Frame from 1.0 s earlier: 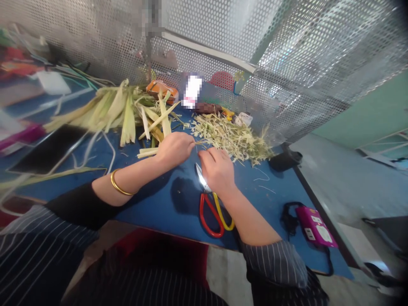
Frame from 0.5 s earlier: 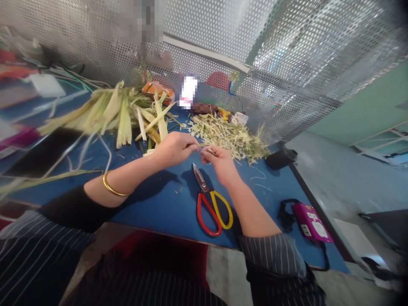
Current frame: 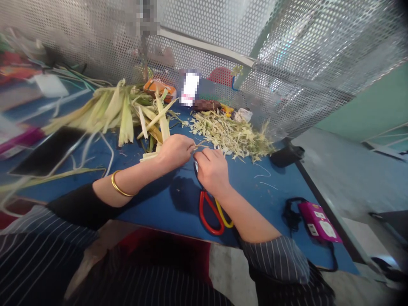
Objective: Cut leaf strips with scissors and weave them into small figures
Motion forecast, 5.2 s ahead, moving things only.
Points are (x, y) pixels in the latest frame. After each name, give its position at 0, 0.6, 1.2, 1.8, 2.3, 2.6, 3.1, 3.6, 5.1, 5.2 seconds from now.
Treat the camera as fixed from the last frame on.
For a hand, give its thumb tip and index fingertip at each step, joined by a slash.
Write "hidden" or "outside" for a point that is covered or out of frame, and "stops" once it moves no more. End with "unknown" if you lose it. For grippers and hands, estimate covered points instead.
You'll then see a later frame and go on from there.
tied bunch of pale leaf strips: (196, 147) (166, 164) (201, 152) (203, 145) (198, 152) (201, 171) (179, 166) (184, 167) (190, 169) (188, 167)
left hand: (193, 148)/(195, 153) (200, 139)/(200, 146) (198, 152)/(198, 155) (199, 143)/(200, 150) (197, 153)/(196, 156) (193, 168)/(196, 176) (202, 146)/(201, 150) (201, 148)/(203, 149) (203, 156)/(206, 148) (202, 155)/(206, 147)
right hand: (199, 159)/(194, 160) (211, 150)/(207, 153) (210, 152)/(206, 153) (203, 152)/(203, 153) (207, 156)/(201, 158) (207, 160)/(204, 163) (205, 153)/(203, 155) (211, 150)/(208, 148) (210, 149)/(208, 155) (211, 149)/(210, 152)

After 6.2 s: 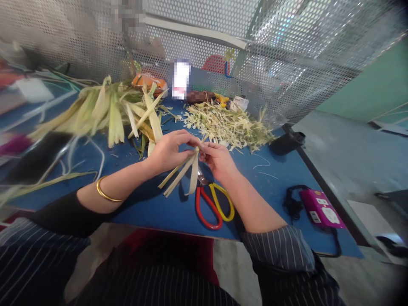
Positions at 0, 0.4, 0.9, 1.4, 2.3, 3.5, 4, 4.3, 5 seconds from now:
tied bunch of pale leaf strips: (187, 167) (184, 170) (183, 166) (183, 168) (179, 170) (185, 187) (186, 180) (185, 179) (183, 178)
left hand: (193, 151)/(200, 148) (190, 155)/(194, 155) (186, 141)/(189, 142) (187, 152)/(193, 150) (189, 143)/(187, 146) (193, 164)/(193, 162) (193, 154)/(190, 155) (193, 154)/(189, 154) (190, 156)/(187, 153)
right hand: (199, 145)/(201, 149) (192, 150)/(195, 154) (193, 148)/(196, 152) (191, 151)/(192, 153) (189, 150)/(191, 156) (189, 154)/(191, 157) (192, 155)/(193, 156) (191, 156)/(191, 157) (192, 157)/(190, 160)

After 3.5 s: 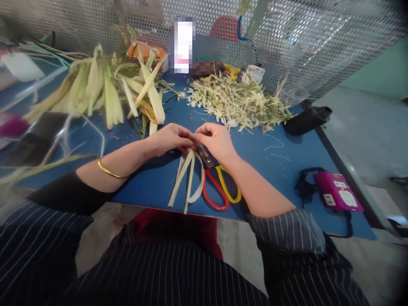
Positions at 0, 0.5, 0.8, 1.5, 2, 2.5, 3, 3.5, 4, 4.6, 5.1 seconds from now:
tied bunch of pale leaf strips: (190, 169) (191, 161) (190, 161) (187, 159) (190, 158) (188, 155) (182, 155) (186, 150) (186, 152) (185, 143) (182, 147)
left hand: (198, 144)/(198, 143) (198, 133)/(195, 135) (198, 134)/(194, 134) (195, 136)/(192, 133) (195, 132)/(192, 130) (195, 131)/(194, 129) (188, 128)/(193, 126) (192, 127)/(193, 128) (191, 126)/(192, 128) (184, 121)/(183, 124) (189, 123)/(185, 127)
right hand: (193, 134)/(196, 138) (197, 134)/(198, 136) (196, 136)/(196, 138) (197, 137)/(195, 140) (196, 134)/(191, 120) (194, 135)/(192, 133) (197, 133)/(192, 133) (198, 128)/(194, 129) (197, 128)/(195, 130) (205, 127)/(202, 129) (203, 126)/(201, 131)

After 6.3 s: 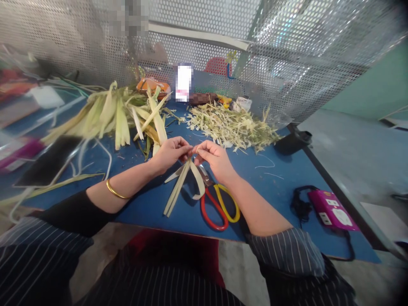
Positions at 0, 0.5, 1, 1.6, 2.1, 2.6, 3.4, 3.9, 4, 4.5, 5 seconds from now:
tied bunch of pale leaf strips: (186, 174) (186, 174) (186, 176) (189, 183) (188, 182) (190, 185) (191, 180) (190, 176) stops
left hand: (194, 147)/(188, 150) (193, 148)/(189, 150) (195, 152)/(192, 152) (198, 158)/(195, 159) (198, 157)/(194, 159) (200, 163)/(196, 162) (197, 155)/(193, 155) (197, 155)/(191, 153) (197, 155)/(191, 152) (198, 156)/(193, 154) (195, 156)/(194, 154)
right hand: (199, 149)/(197, 153) (200, 150)/(200, 154) (200, 151)/(199, 155) (200, 150)/(195, 150) (193, 157)/(195, 158) (194, 154)/(195, 157) (199, 155)/(199, 157) stops

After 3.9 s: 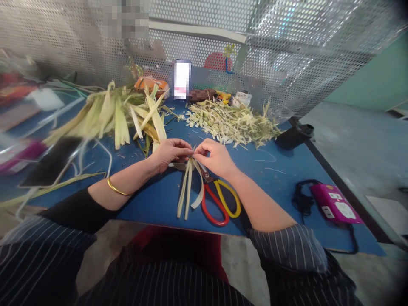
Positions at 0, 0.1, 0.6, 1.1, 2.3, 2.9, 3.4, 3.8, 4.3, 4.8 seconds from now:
tied bunch of pale leaf strips: (189, 173) (190, 173) (191, 174) (191, 173) (191, 170) (190, 162) (190, 163) (187, 168) (183, 171) (187, 164)
left hand: (195, 152)/(190, 150) (195, 151)/(190, 149) (196, 153)/(192, 151) (194, 153)/(193, 151) (192, 148)/(192, 148) (184, 141)/(182, 144) (189, 140)/(187, 144) (192, 145)/(188, 149) (191, 144)/(188, 145) (200, 149)/(195, 154)
right hand: (196, 154)/(197, 157) (196, 154)/(198, 155) (195, 152)/(196, 148) (196, 154)/(197, 149) (195, 148)/(195, 151) (205, 145)/(206, 147) (202, 142)/(200, 145) (198, 146)/(200, 149) (192, 150)/(190, 149) (201, 143)/(199, 143)

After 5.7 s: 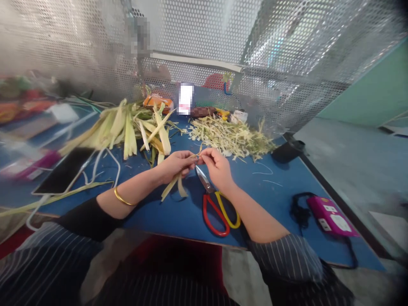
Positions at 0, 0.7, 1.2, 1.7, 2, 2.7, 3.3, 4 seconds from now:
scissors with red and yellow handles: (215, 199) (215, 199) (214, 199) (215, 195) (215, 197) (205, 192) (199, 187) (194, 186)
tied bunch of pale leaf strips: (179, 176) (175, 178) (172, 159) (173, 158) (173, 156) (175, 150) stops
left hand: (200, 158)/(196, 163) (196, 154)/(193, 157) (190, 148)/(187, 149) (187, 149)/(185, 149) (187, 149)/(185, 150) (185, 149)/(185, 150) stops
right hand: (204, 156)/(201, 158) (195, 167)/(190, 168) (223, 207)/(221, 191) (219, 206)/(218, 187) (230, 197)/(206, 193) (220, 180)/(189, 189) (213, 178)/(185, 183) (207, 178)/(181, 181)

